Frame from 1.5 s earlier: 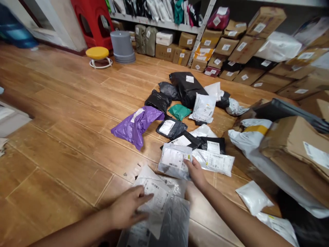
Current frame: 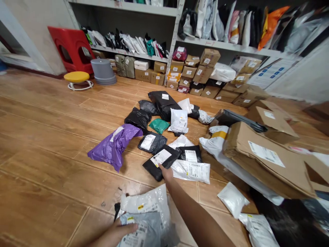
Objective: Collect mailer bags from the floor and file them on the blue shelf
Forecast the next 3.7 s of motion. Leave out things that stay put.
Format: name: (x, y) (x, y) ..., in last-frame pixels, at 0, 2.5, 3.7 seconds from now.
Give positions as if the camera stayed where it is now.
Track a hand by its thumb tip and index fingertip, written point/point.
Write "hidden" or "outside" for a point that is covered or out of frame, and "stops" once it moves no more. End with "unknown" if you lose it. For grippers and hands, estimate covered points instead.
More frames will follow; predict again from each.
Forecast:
stack of mailer bags: (144, 218) (153, 241) outside
light grey mailer bag: (140, 231) outside hidden
long white mailer bag: (191, 171) (150, 210) hidden
square black mailer with white label: (189, 154) (189, 157) (148, 246)
left hand: (136, 224)/(141, 217) (143, 221)/(142, 219) (136, 206)/(142, 219)

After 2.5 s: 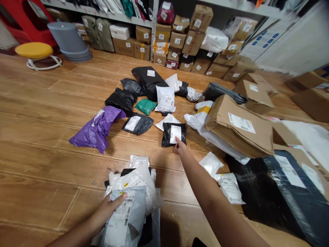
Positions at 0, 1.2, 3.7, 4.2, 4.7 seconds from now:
stack of mailer bags: (131, 206) (126, 216) (134, 193) (135, 209) (136, 217)
square black mailer with white label: (174, 134) (129, 209) (138, 198) (141, 213) hidden
small white mailer bag: (167, 121) (167, 121) hidden (175, 154) (140, 226)
left hand: (127, 192)/(129, 190) (119, 181)/(127, 190) (128, 186)/(128, 188) (133, 187)/(133, 187) (121, 182)/(132, 191)
right hand: (175, 134)/(176, 139) (128, 176)/(128, 173) unknown

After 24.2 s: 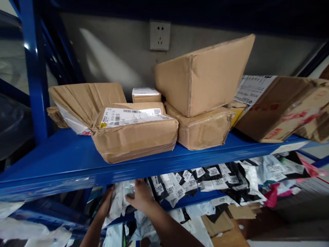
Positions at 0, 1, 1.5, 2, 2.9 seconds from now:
stack of mailer bags: (122, 199) (122, 202) (133, 187) hidden hidden
right hand: (128, 195)/(132, 175) (137, 196)/(137, 187) (183, 195)/(180, 190) (233, 189)/(254, 192) (245, 184)/(253, 170)

